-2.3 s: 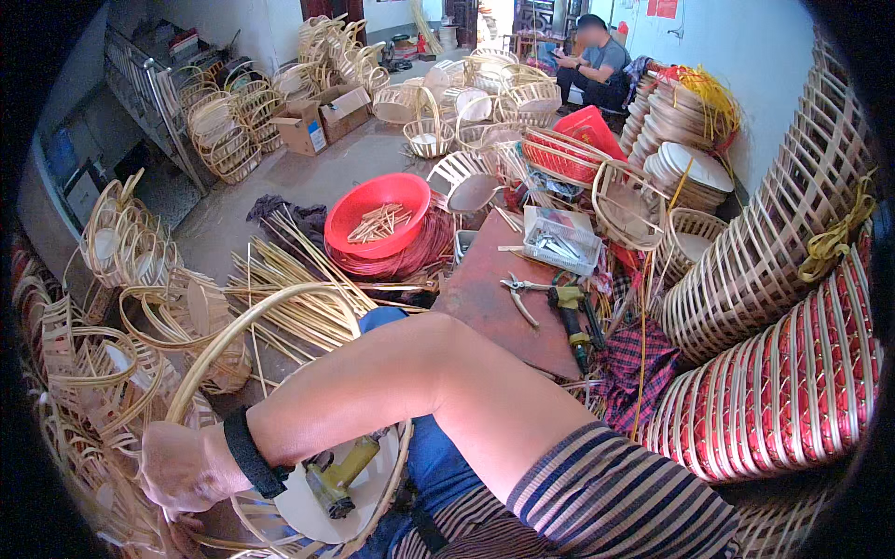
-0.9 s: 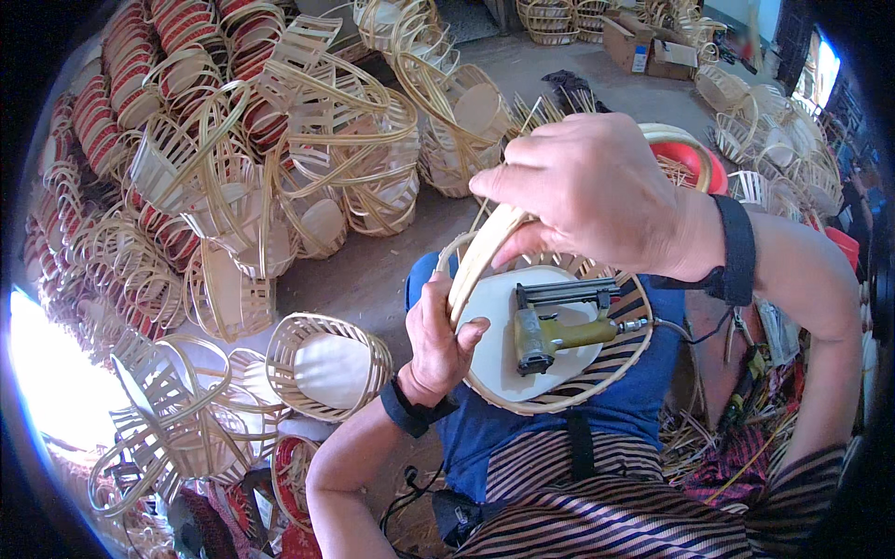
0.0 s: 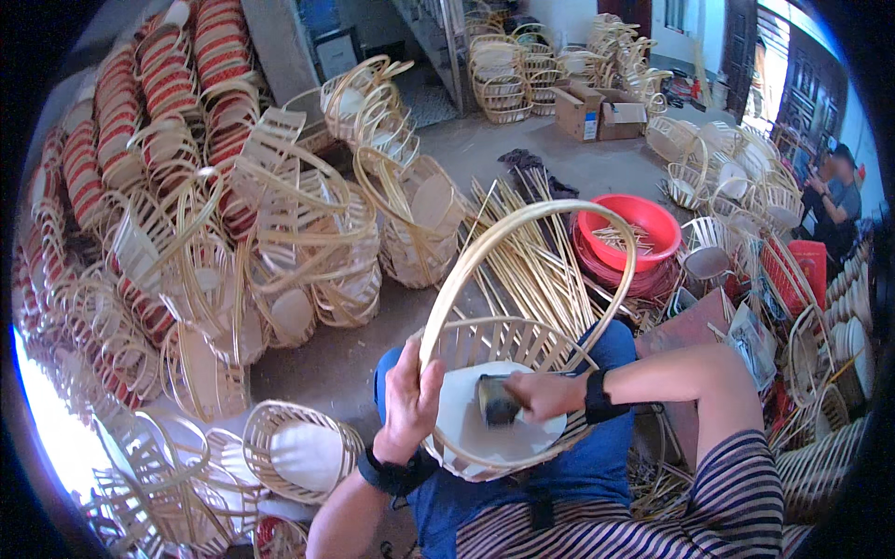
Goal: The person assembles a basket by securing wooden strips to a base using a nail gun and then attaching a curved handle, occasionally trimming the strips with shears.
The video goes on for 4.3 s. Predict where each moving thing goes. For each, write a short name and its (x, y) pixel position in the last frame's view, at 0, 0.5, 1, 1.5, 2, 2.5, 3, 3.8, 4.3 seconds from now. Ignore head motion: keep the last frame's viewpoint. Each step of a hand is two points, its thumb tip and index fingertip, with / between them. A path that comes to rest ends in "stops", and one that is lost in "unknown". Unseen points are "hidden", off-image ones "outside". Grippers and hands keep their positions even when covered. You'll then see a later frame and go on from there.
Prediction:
woven bamboo basket with arched handle: (503, 380) (519, 380) (518, 381) (500, 378) (454, 380) (441, 412) (410, 437) (481, 401) (503, 395)
olive nail gun with silver magazine and yellow label: (501, 398) (596, 352) (576, 352) (645, 323) (681, 382) (682, 370) stops
long thin bamboo strip: hidden hidden hidden hidden hidden hidden (563, 300) (587, 288) (494, 301)
left hand: (447, 350)/(445, 333) (491, 305)/(470, 320) (494, 302)/(475, 317) (435, 328)/(430, 324) (359, 371)/(353, 385) (378, 404)/(376, 429) (329, 429)/(333, 452) (458, 392)/(435, 358) (494, 383)/(502, 350)
right hand: (533, 406)/(518, 384) (596, 371)/(583, 341) (584, 378)/(577, 316) (650, 352)/(641, 321) (692, 364)/(687, 367) (672, 367)/(676, 356) (589, 398)/(591, 391) (625, 363)/(614, 365) (522, 470)/(520, 468)

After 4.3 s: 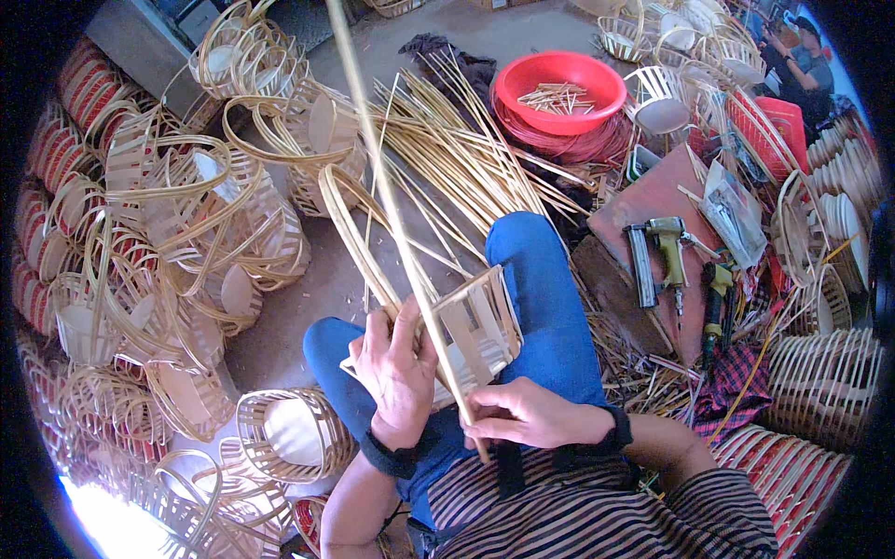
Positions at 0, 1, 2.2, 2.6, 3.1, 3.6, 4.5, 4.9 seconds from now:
woven bamboo basket with arched handle: (441, 335) (436, 317) (419, 299) (413, 299) (411, 299) (407, 306) (410, 301) (399, 311)
olive nail gun with black magazine and orange label: (717, 298) (717, 298) (717, 298) (717, 298) (707, 289) (702, 289) (648, 303) (537, 372)
long thin bamboo strip: (399, 231) (359, 233) (334, 234) (332, 236) (333, 243) (324, 251) (325, 243) (310, 232)
left hand: (428, 322)/(423, 285) (349, 191)/(409, 191) (424, 320)/(398, 265) (419, 320)/(394, 267) (412, 329)/(387, 273) (408, 336)/(380, 280) (414, 320)/(389, 267) (418, 317)/(391, 266)
right hand: (482, 417)/(482, 412) (458, 375)/(473, 374) (413, 353)/(434, 353) (485, 337)/(495, 339) (685, 307)/(706, 298) (688, 299)/(716, 282) (616, 319)/(621, 317) (541, 389)/(536, 353)

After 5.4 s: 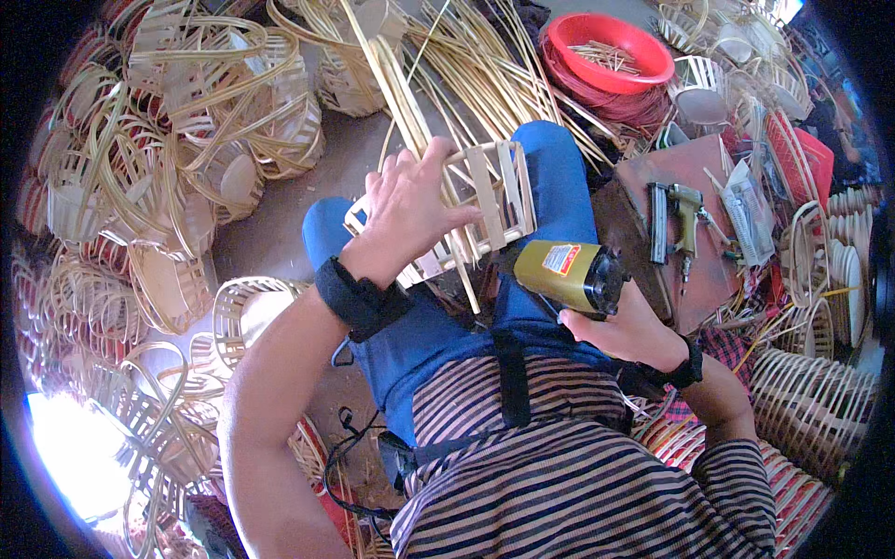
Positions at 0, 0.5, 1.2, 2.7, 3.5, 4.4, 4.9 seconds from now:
woven bamboo basket with arched handle: (454, 203) (459, 203) (455, 200) (459, 201) (450, 226) (460, 222) (464, 226)
olive nail gun with black magazine and orange label: (562, 277) (553, 271) (574, 279) (551, 307) (575, 209) (577, 230) (594, 249)
long thin bamboo strip: (406, 126) (427, 129) (417, 114) (442, 131) (428, 106) (442, 110) (440, 100)
left hand: (483, 201)/(457, 141) (494, 198)/(467, 136) (445, 114)/(424, 65) (427, 131)/(427, 88) (431, 88)/(451, 110) (442, 93)/(459, 107) (444, 100)/(447, 107)
right hand: (574, 310)/(563, 282) (572, 296)/(562, 266) (581, 309)/(578, 281) (562, 335)/(550, 289) (581, 243)/(570, 203) (580, 256)/(570, 229) (584, 277)/(576, 245)

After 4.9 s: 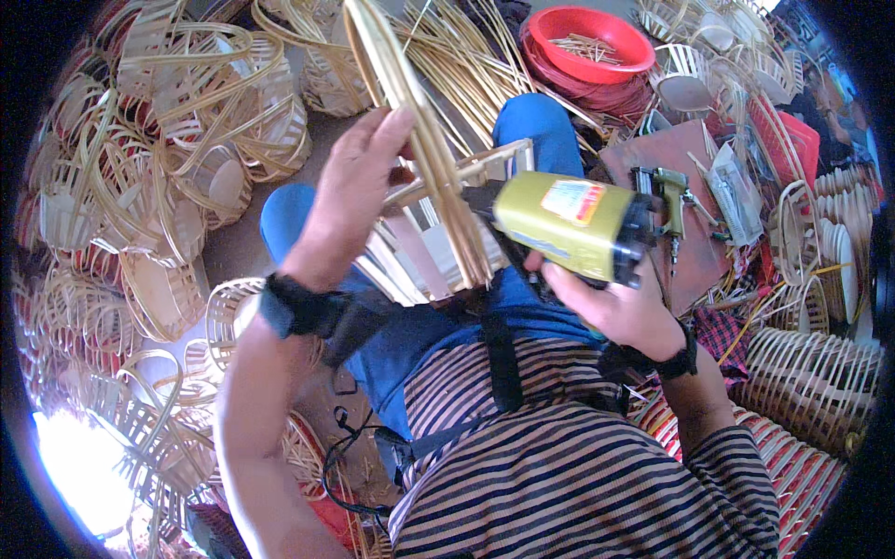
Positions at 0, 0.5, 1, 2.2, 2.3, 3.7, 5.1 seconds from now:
woven bamboo basket with arched handle: (441, 221) (375, 227) (434, 169) (493, 101) (497, 101) (453, 144) (443, 188)
olive nail gun with silver magazine and yellow label: (667, 198) (667, 198) (657, 195) (577, 149) (565, 152) (650, 190) (690, 156)
olive nail gun with black magazine and orange label: (566, 231) (699, 252) (709, 262) stops
long thin bamboo strip: (408, 98) (261, 97) (263, 76) (229, 161) (229, 163) (333, 10) (287, 67)
left hand: (411, 98)/(417, 104) (241, 32)/outside (273, 45)/(299, 24) (363, 80)/(394, 31) (362, 82)/(393, 34) (304, 3)/outside (295, 73)/(281, 39)
right hand: (564, 263)/(554, 231) (689, 265)/(709, 240) (658, 213)/(674, 198) (534, 191)/(518, 178) (519, 195)/(503, 173) (650, 181)/(641, 176) (451, 60)/(468, 56)

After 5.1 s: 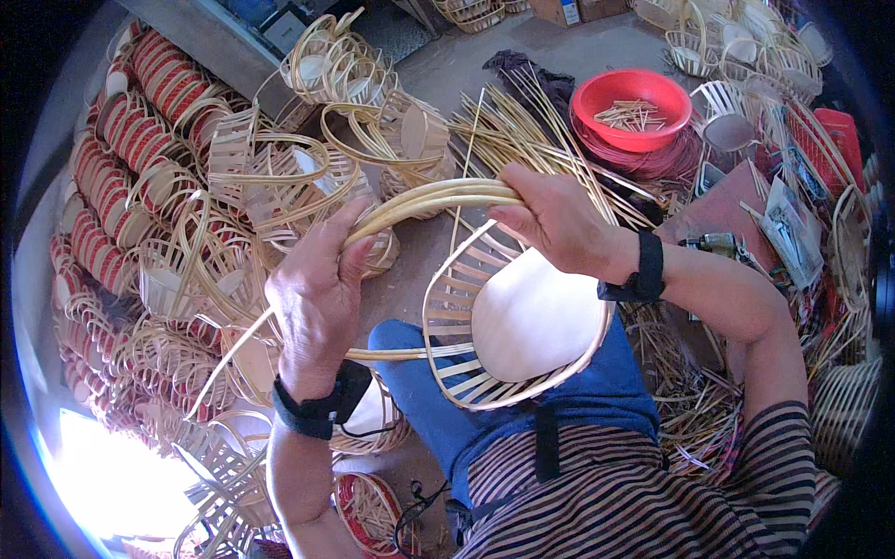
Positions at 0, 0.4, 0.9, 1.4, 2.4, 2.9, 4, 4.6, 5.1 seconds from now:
woven bamboo basket with arched handle: (503, 307) (505, 306) (507, 308) (466, 300) (487, 313) (487, 317) (475, 321) (467, 324) (459, 330)
olive nail gun with silver magazine and yellow label: (710, 247) (710, 247) (710, 247) (710, 247) (717, 264) (709, 240) (581, 245) (554, 258) (532, 275)
long thin bamboo strip: (378, 217) (389, 213) (398, 200) (328, 185) (412, 213) (427, 207) (442, 200) (397, 208) (403, 212)
left hand: (384, 224)/(369, 193) (396, 227)/(379, 172) (413, 210)/(395, 164) (297, 234)/(290, 235) (390, 241)/(388, 200) (422, 226)/(419, 185) (429, 218)/(424, 180) (384, 241)/(367, 200) (401, 229)/(386, 193)
right hand: (501, 202)/(518, 187) (508, 203)/(522, 191) (436, 194)/(460, 152) (479, 110)/(496, 89) (717, 276)/(737, 265) (706, 234)/(709, 221) (580, 271)/(566, 248) (557, 298)/(547, 273) (537, 309)/(522, 279)

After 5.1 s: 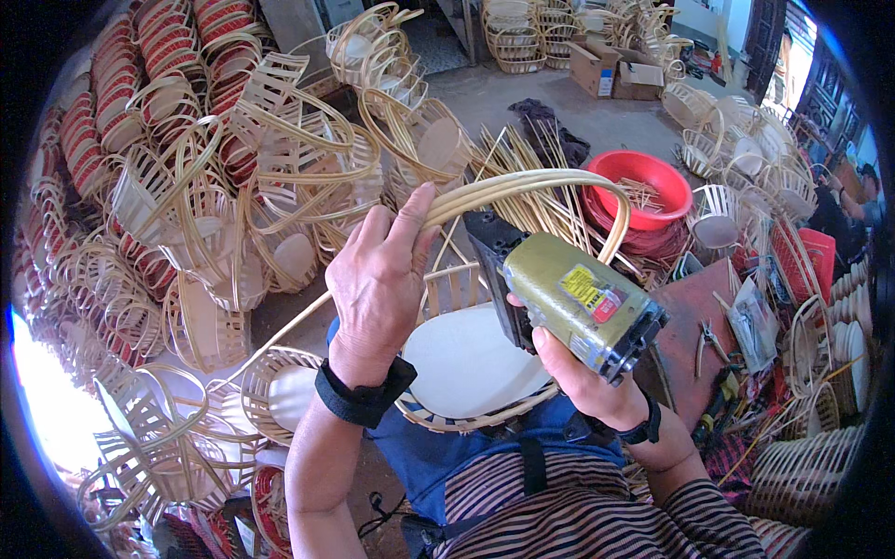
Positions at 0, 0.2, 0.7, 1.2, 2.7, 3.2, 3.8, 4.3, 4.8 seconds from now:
woven bamboo basket with arched handle: (468, 335) (470, 335) (499, 331) (483, 350) (486, 349) (523, 405) (517, 340) stops
olive nail gun with silver magazine and yellow label: (562, 296) (564, 296) (447, 329) (488, 356) (488, 356) (505, 341) (526, 324) (576, 316) hidden
long thin bamboo strip: (447, 203) (449, 202) (468, 171) (416, 206) (421, 238) (468, 206) (520, 173) (518, 163) (520, 163)
left hand: (439, 219)/(437, 178) (444, 219)/(438, 180) (445, 195)/(416, 136) (434, 214)/(399, 163) (420, 303)/(403, 284) (504, 286)/(477, 259) (474, 270)/(455, 265) (484, 253)/(465, 249) (486, 253)/(466, 252)
right hand: (545, 332)/(539, 301) (538, 340)/(538, 318) (485, 326)/(484, 318) (419, 288)/(400, 154) (440, 257)/(452, 201) (586, 373)/(559, 326) (570, 331)/(549, 296) (597, 339)/(583, 291) unknown

